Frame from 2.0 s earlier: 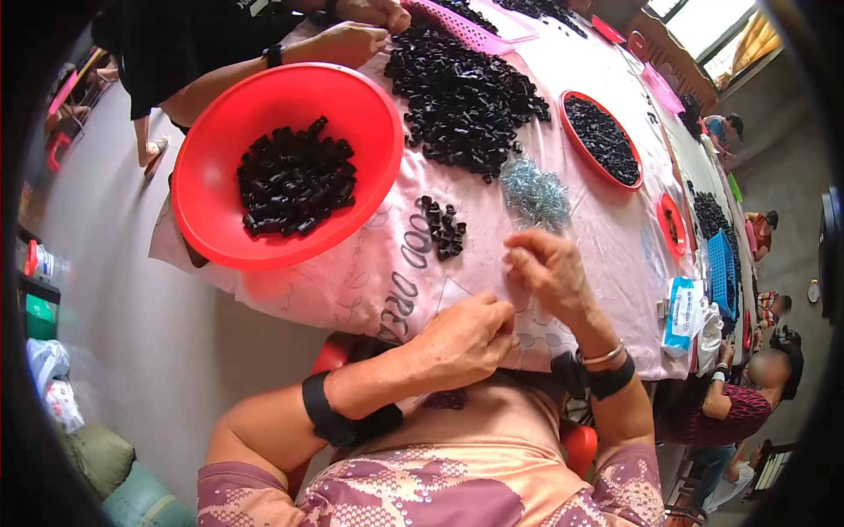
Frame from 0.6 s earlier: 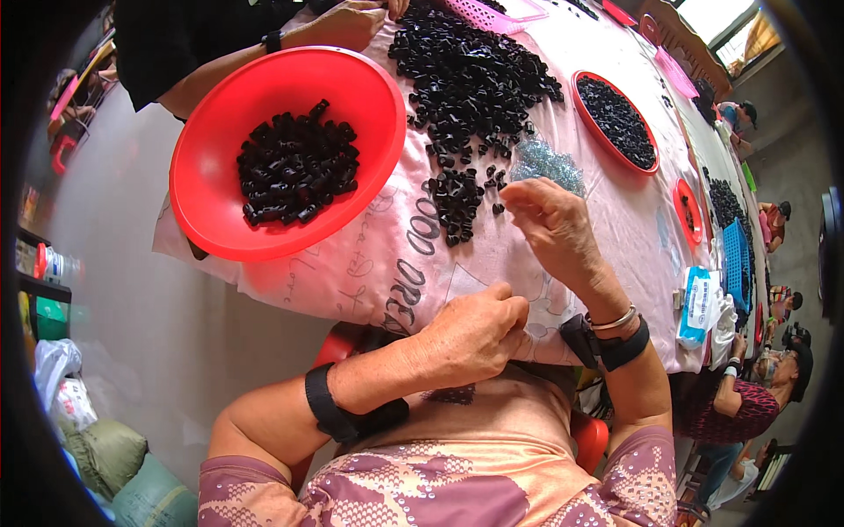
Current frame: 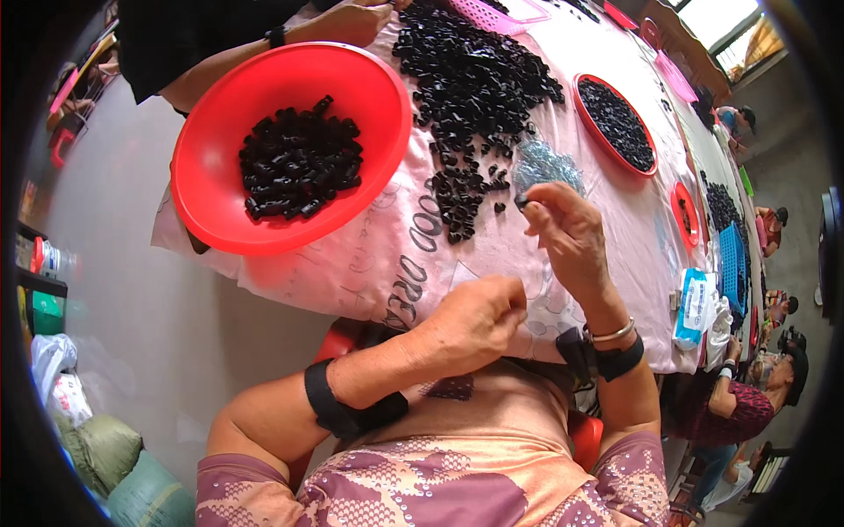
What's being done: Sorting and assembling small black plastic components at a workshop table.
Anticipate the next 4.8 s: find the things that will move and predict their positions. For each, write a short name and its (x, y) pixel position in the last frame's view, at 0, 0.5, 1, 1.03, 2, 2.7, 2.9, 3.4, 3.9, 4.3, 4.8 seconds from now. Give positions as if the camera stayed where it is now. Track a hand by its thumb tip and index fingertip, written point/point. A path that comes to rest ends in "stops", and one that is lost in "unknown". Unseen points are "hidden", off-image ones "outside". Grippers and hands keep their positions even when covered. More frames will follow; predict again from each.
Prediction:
small black plastic clip half: (522, 200) (521, 274) (517, 279) (517, 279) (517, 283) (523, 315) (522, 315) (525, 320) (523, 326) (517, 290) (515, 284)
small metal spring: hidden hidden hidden hidden hidden hidden hidden hidden (521, 246) (535, 259) (540, 268)
left hand: (520, 313)/(520, 306) (515, 274)/(512, 273) (518, 288)/(510, 279) (518, 289)/(510, 279) (519, 293)/(516, 287) (521, 324)/(522, 315) (520, 323)/(521, 316) (519, 326)/(520, 321) (515, 331)/(520, 326) (518, 297)/(521, 291) (517, 292)/(515, 286)
right hand: (523, 209)/(524, 201) (531, 272)/(532, 259) (525, 283)/(524, 268) (525, 283)/(525, 268) (528, 272)/(526, 261) (540, 260)/(536, 247) (568, 231)/(562, 215) (560, 223)/(548, 212) (529, 252)/(529, 231) (537, 264)/(542, 252) (540, 277)/(547, 267)

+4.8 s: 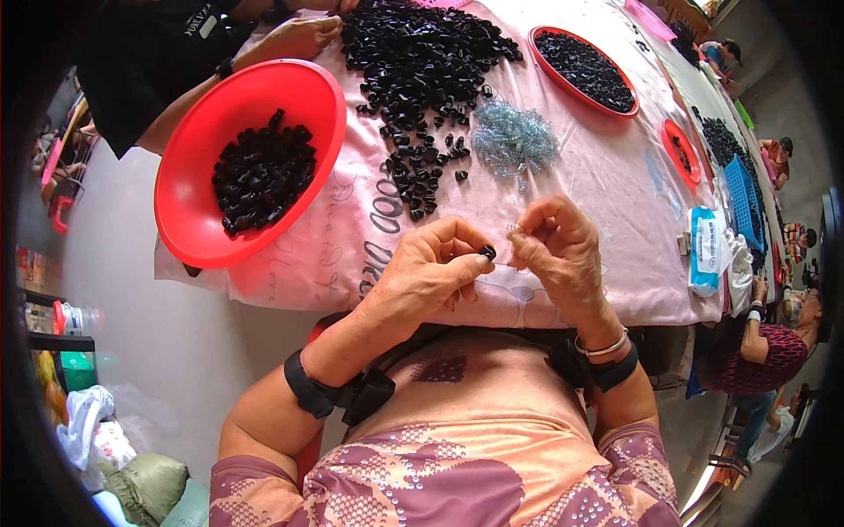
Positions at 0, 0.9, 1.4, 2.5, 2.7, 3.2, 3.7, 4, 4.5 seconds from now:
small black plastic clip half: (487, 252) (492, 253) (489, 253) (486, 251) (485, 252) (508, 282) (508, 285) (502, 276) (487, 253)
small black plastic clip half: (462, 175) (462, 175) (462, 175) (462, 175) (462, 175) (462, 175) (464, 175) (475, 198) (514, 235)
small metal spring: (512, 231) (499, 241) (497, 245) (493, 252) (491, 252) hidden hidden hidden hidden
left hand: (488, 260)/(489, 254) (493, 258)/(495, 253) (494, 263)/(494, 255) (490, 257)/(488, 253) (492, 257)/(489, 256) (506, 290)/(507, 285) (507, 293)/(509, 285) (505, 283)/(505, 274) (487, 260)/(487, 254)
right hand: (513, 240)/(519, 229) (502, 245)/(507, 237) (503, 247)/(505, 241) (504, 249)/(503, 242) (502, 250)/(500, 245) (506, 235)/(503, 229) (473, 175)/(465, 167) (483, 200)/(481, 189) (519, 235)/(511, 227)

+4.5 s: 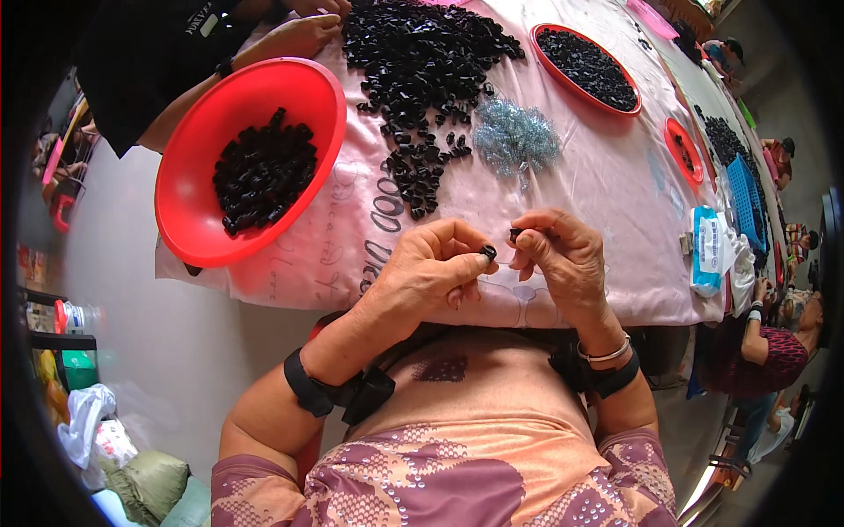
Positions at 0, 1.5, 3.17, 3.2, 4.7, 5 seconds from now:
small black plastic clip half: (488, 252) (490, 257) (498, 273) (497, 274) (501, 266) (502, 268)
small black plastic clip half: (516, 235) (495, 248) (504, 258) stops
left hand: (488, 259)/(489, 253) (494, 262)/(495, 260) (487, 256)/(510, 263) (486, 257)/(507, 262) (495, 262)/(501, 268) (497, 265)/(501, 273)
right hand: (521, 234)/(513, 226) (503, 249)/(504, 244) (490, 286)/(508, 248) (490, 286)/(508, 247) (494, 279)/(513, 252) (494, 281)/(514, 260)

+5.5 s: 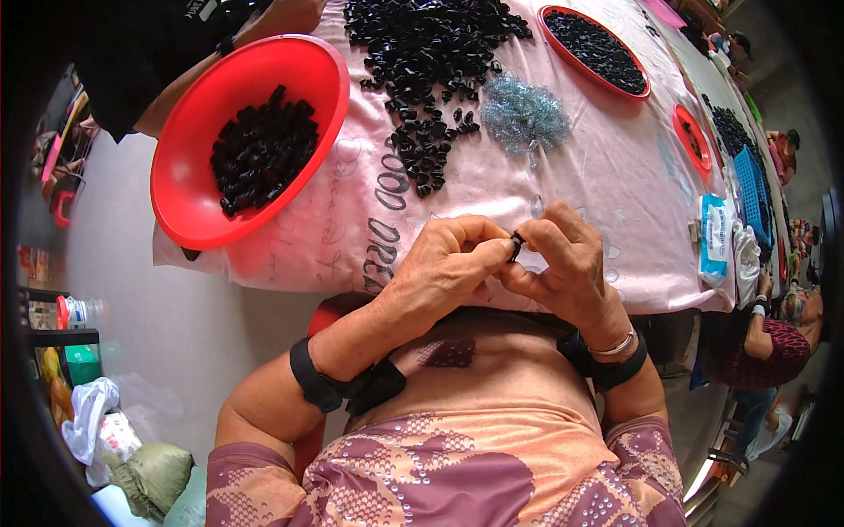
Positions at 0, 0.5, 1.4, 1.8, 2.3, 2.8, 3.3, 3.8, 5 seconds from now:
small black plastic clip half: (514, 248) (512, 250) (516, 262) (516, 265) (517, 263) (510, 265) (513, 271) (515, 259) hidden
small black plastic clip half: (517, 238) (514, 240) (520, 252) (519, 258) (522, 254) (513, 257) (515, 265) (520, 252) hidden
left hand: (512, 242)/(515, 254) (515, 240)/(515, 251) (514, 257)/(509, 272) (511, 262)/(504, 273) (510, 261)/(505, 263) (504, 266)/(497, 275) (509, 266)/(504, 268) (503, 236)/(504, 260) (519, 273)/(506, 274)
right hand: (501, 264)/(525, 241) (494, 271)/(526, 244) (497, 279)/(540, 260) (493, 281)/(535, 260) (494, 274)/(535, 258) (491, 276)/(527, 264) (489, 285)/(525, 268) (494, 271)/(531, 260) (362, 63)/(355, 64)

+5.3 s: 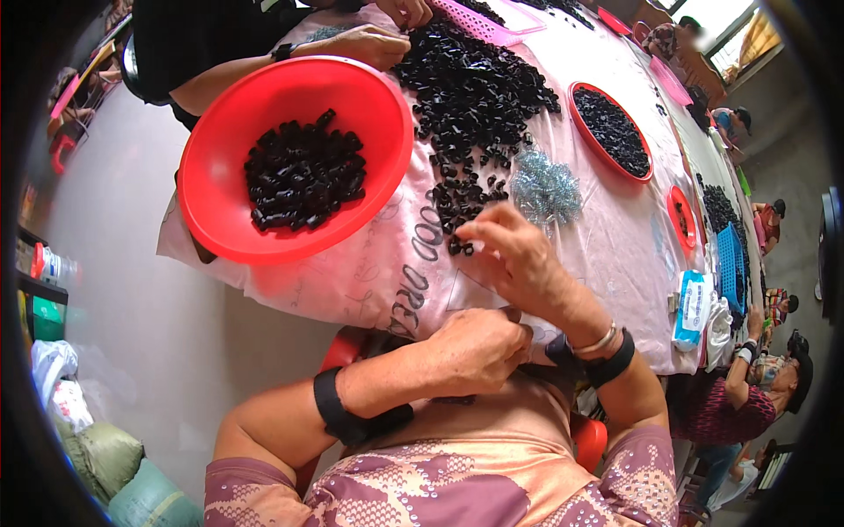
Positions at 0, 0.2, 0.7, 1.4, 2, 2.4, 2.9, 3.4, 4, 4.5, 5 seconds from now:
small black plastic clip half: hidden hidden hidden hidden (447, 178) (485, 212) (527, 285) (522, 288) (520, 304) (520, 343) (517, 346)
left hand: (521, 354)/(512, 350) (514, 354)/(513, 349) (519, 355)/(515, 349) (520, 355)/(518, 351) (524, 356)/(521, 352) (519, 351)/(518, 348) (519, 283)/(521, 285) (518, 294)/(516, 280) (522, 315)/(523, 299) (508, 347)/(521, 339) (505, 350)/(520, 341)
right hand: (474, 256)/(465, 236) (498, 246)/(485, 226) (473, 212)/(460, 196) (495, 185)/(480, 169) (455, 180)/(449, 174) (491, 221)/(491, 205) (532, 291)/(543, 273) (535, 293)/(544, 265) (538, 300)/(532, 291) (539, 280)/(537, 278) (531, 218)/(519, 194)

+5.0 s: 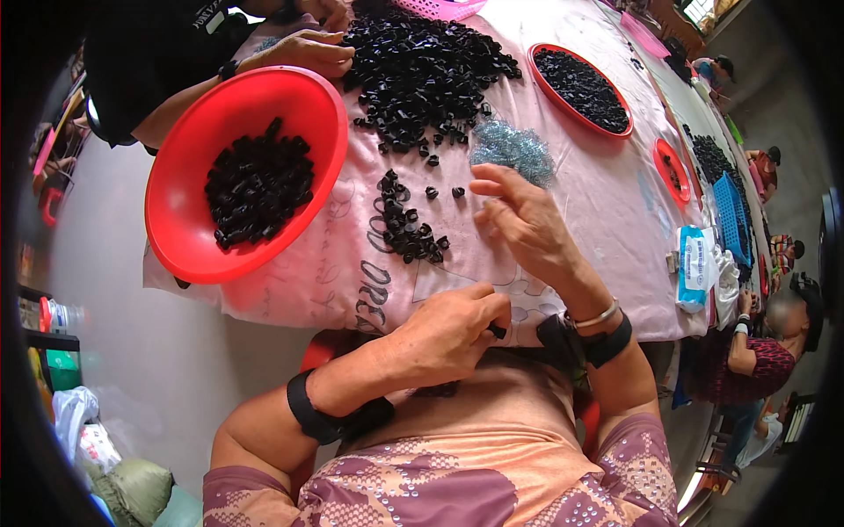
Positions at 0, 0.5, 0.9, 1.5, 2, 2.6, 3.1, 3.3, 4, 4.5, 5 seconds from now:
small metal spring: hidden hidden hidden hidden (499, 219) (501, 233) (501, 233) (490, 246) (491, 231) (493, 227) (489, 218)
right hand: (496, 193)/(480, 169) (559, 218)/(543, 208) (552, 208)/(535, 199) (535, 196)/(516, 190) (528, 204)/(510, 195) (547, 208)/(531, 197) (539, 215)/(523, 205) (519, 238)/(500, 227) (517, 238)/(505, 223) (512, 231)/(501, 216) (513, 211)/(502, 201)

